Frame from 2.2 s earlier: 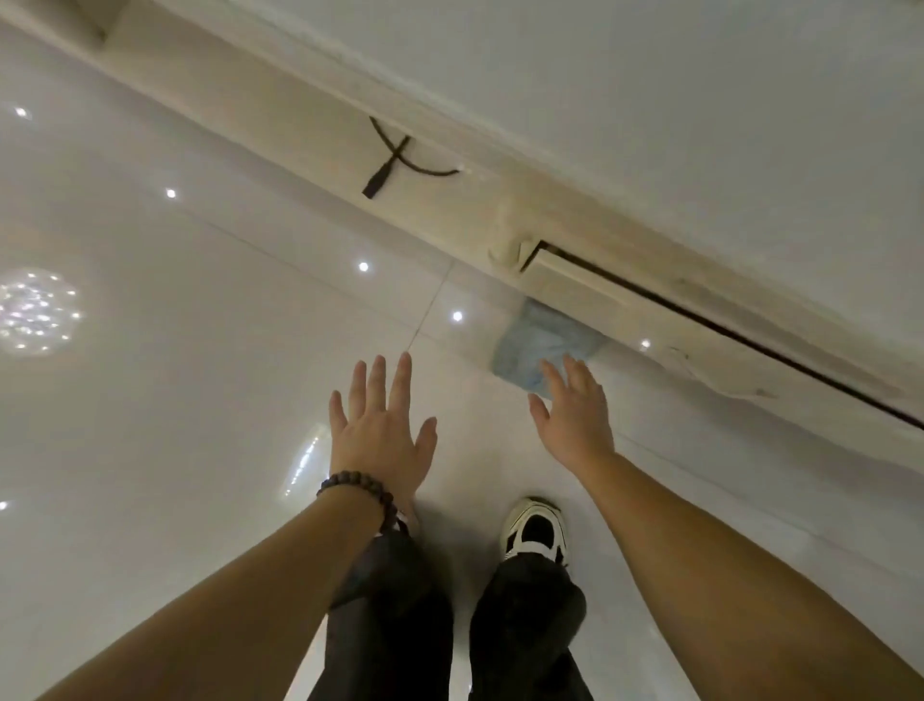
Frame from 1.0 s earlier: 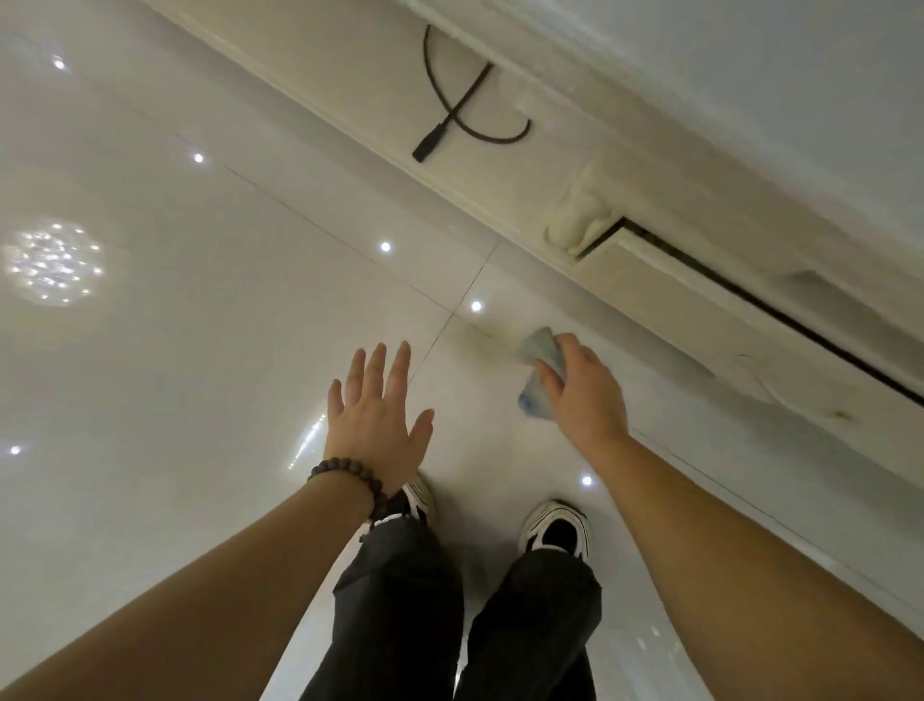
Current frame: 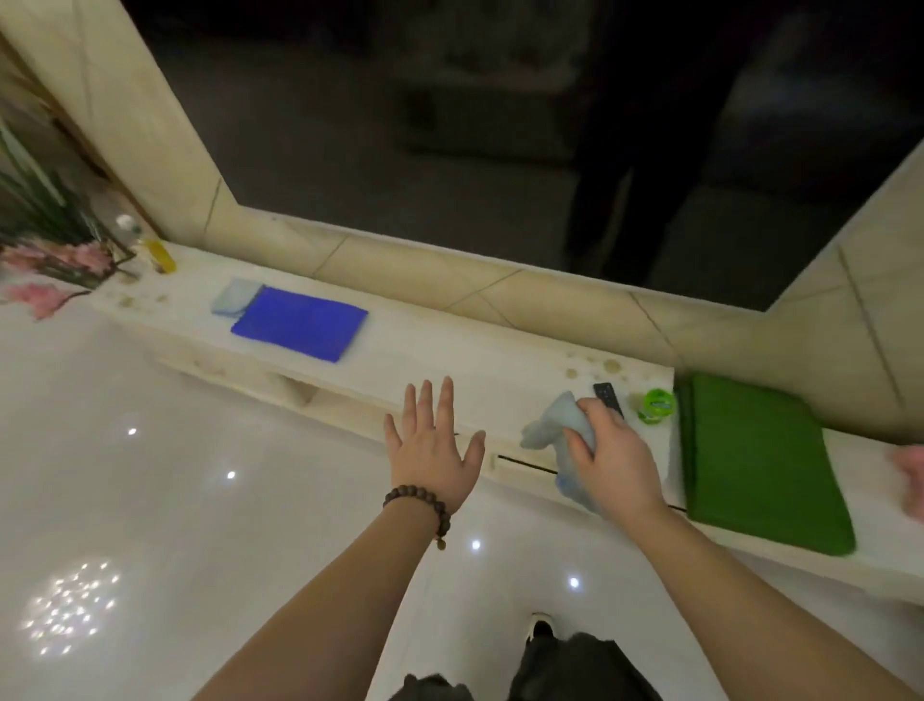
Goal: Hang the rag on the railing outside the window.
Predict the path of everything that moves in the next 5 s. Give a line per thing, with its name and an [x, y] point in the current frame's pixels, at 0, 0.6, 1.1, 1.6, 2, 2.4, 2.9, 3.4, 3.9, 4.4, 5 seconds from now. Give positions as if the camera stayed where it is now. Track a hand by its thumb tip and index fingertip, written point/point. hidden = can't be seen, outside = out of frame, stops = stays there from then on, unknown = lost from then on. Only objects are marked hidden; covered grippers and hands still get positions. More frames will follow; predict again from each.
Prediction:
grey-green rag: [566, 441] outside hidden hidden hidden hidden hidden hidden hidden hidden hidden
left hand: [476, 425]/[442, 373] outside/[796, 597] unknown
right hand: [570, 428]/[574, 406] outside unknown

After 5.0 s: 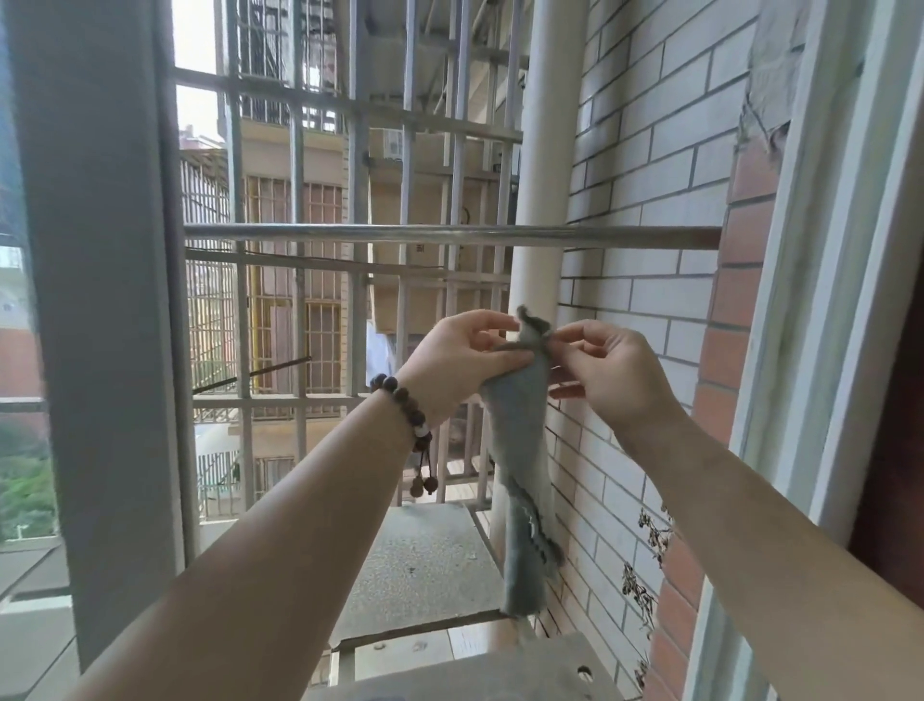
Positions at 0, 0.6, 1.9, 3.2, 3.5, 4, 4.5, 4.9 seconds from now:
grey-green rag: [520, 441] [575, 434] [522, 279] [511, 276] stops
left hand: [535, 358]/[526, 341] [486, 328]/[469, 323] [444, 194]/[444, 196] [400, 264]/[407, 280] [421, 291]/[424, 299] [410, 293]/[410, 298] stops
right hand: [545, 340]/[541, 348] [581, 317]/[607, 302] [583, 192]/[592, 190] [604, 259]/[605, 266] [579, 297]/[579, 293] [585, 301]/[586, 307] [585, 289]/[590, 319] [592, 307]/[604, 305]

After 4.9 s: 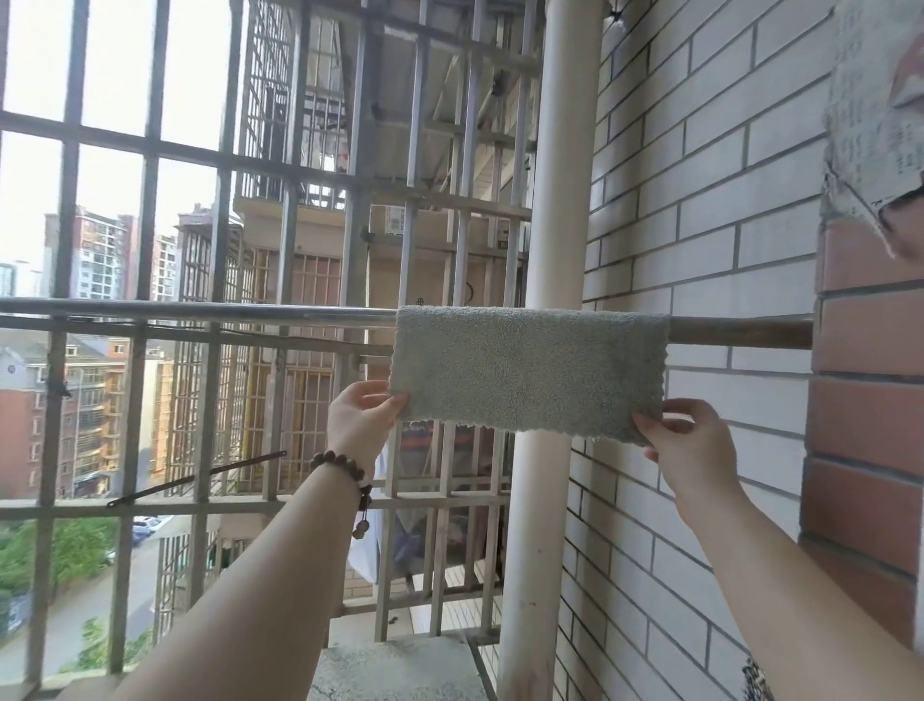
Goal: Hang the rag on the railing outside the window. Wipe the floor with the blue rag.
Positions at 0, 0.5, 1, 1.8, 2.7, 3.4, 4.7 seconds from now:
left hand: [405, 394]/[394, 389] [397, 443]/[377, 406] outside/[324, 679] unknown
right hand: [634, 412]/[650, 409] [634, 462]/[653, 423] outside/[534, 675] unknown

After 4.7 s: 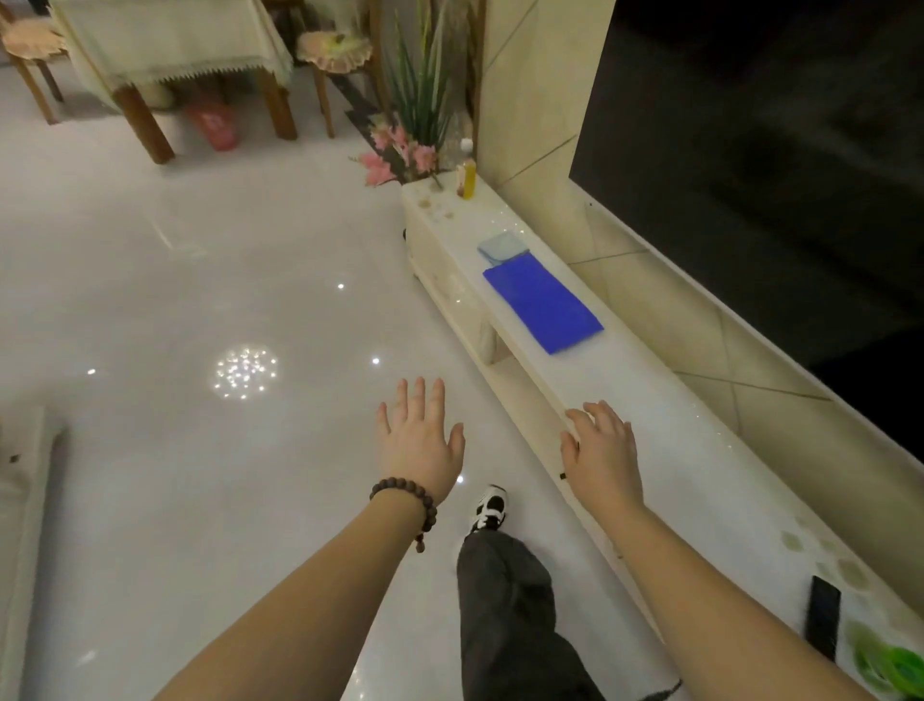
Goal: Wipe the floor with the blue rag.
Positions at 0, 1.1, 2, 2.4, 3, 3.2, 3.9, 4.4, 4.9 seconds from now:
bright blue rag: [543, 301] [543, 301] [546, 315] [528, 273] [525, 287] [529, 296] [455, 241] [326, 215] [266, 198]
left hand: [458, 416]/[435, 373] [517, 284]/[518, 265] [525, 320]/[527, 294] [506, 290]/[512, 271] [477, 286]/[478, 268] [472, 291]/[470, 274] [394, 250]/[377, 233] [269, 239]/[248, 226] [212, 211]/[192, 201]
right hand: [569, 433]/[570, 413] [560, 311]/[575, 304] [582, 340]/[589, 342] [537, 270]/[544, 269] [494, 288]/[526, 281] [506, 300]/[522, 295] [449, 248]/[453, 244] [323, 224]/[325, 215] [265, 214]/[263, 200]

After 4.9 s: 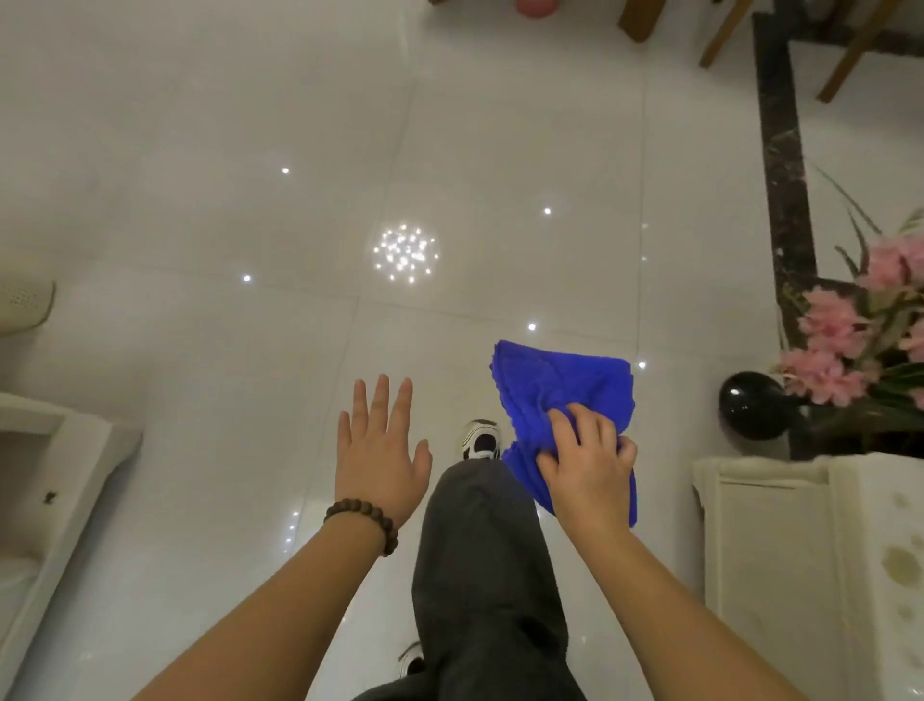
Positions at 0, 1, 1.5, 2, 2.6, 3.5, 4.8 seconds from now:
bright blue rag: [564, 419] [451, 284] [455, 285] [429, 215] [484, 214] [420, 292] [480, 282]
left hand: [427, 427]/[400, 371] [395, 309]/[379, 287] [381, 296]/[351, 288] [380, 296]/[351, 291] [380, 297]/[351, 293] [375, 298]/[350, 289] [489, 350]/[465, 330]
right hand: [539, 464]/[556, 425] [447, 301]/[457, 278] [432, 291]/[448, 269] [416, 218]/[422, 204] [475, 210]/[493, 200] [405, 296]/[413, 277] [471, 291]/[468, 272]

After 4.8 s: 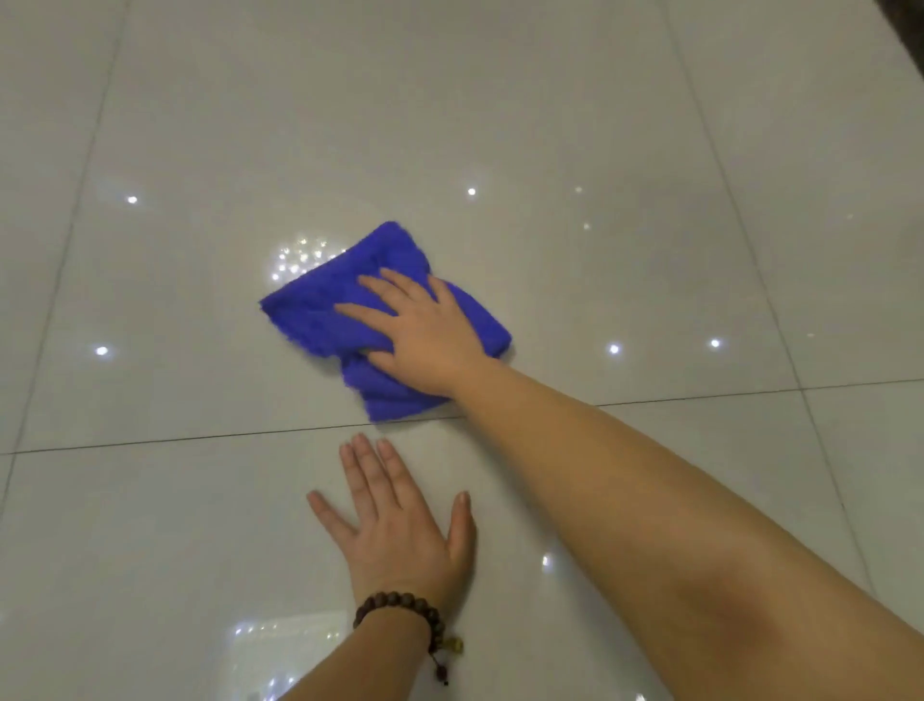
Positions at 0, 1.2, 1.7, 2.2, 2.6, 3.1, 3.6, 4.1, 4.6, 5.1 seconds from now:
bright blue rag: [384, 321] [661, 433] [574, 491] [560, 541] [748, 575] [761, 577] [584, 491] [462, 421] [387, 352] [262, 386]
left hand: [451, 500]/[375, 455] [453, 493]/[376, 444] [450, 492]/[376, 441] [447, 490]/[378, 439] [453, 487]/[378, 443] [447, 489]/[375, 444] outside outside stops
right hand: [366, 349]/[347, 299] [620, 438]/[634, 391] [540, 522]/[538, 457] [528, 565]/[535, 499] [705, 555]/[742, 520] [708, 553]/[749, 524] [537, 488]/[561, 438] [404, 421]/[450, 389] [339, 356]/[388, 325] [213, 408]/[257, 363]

